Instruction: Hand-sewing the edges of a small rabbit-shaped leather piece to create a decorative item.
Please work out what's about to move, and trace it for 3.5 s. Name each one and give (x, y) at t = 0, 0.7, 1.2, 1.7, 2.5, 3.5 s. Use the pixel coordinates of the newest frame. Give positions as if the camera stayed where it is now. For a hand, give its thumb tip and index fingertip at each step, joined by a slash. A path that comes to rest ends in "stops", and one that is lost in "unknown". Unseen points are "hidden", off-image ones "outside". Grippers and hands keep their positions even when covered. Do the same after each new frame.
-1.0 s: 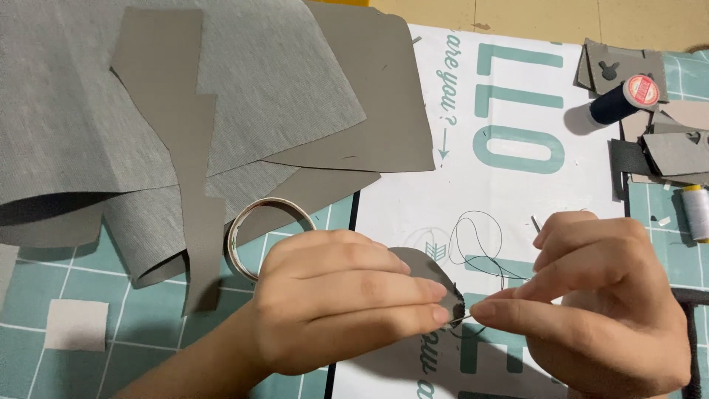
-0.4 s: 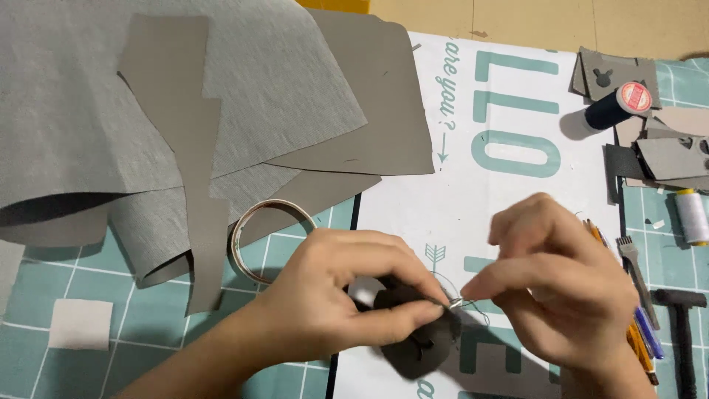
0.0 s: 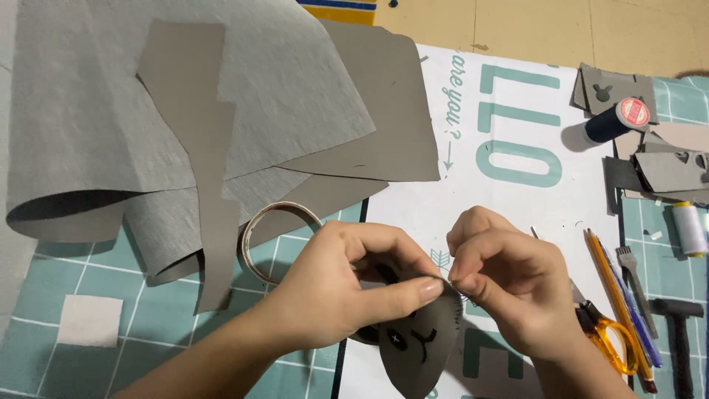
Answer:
gray rabbit-shaped leather piece: (415, 328) (408, 319) (408, 321) (406, 314) (409, 318) (356, 337)
sewing needle with black thread: (458, 290) (449, 269) (449, 271) (443, 263) (448, 261) (501, 214)
left hand: (438, 289)/(435, 288) (429, 265)/(418, 273) (431, 272)/(423, 275) (426, 264)/(417, 269) (430, 264)/(418, 269) (354, 277)/(348, 276)
right hand: (457, 277)/(456, 282) (448, 269)/(443, 267) (450, 259)/(442, 267) (445, 262)/(437, 262) (450, 264)/(434, 259) (562, 164)/(557, 214)

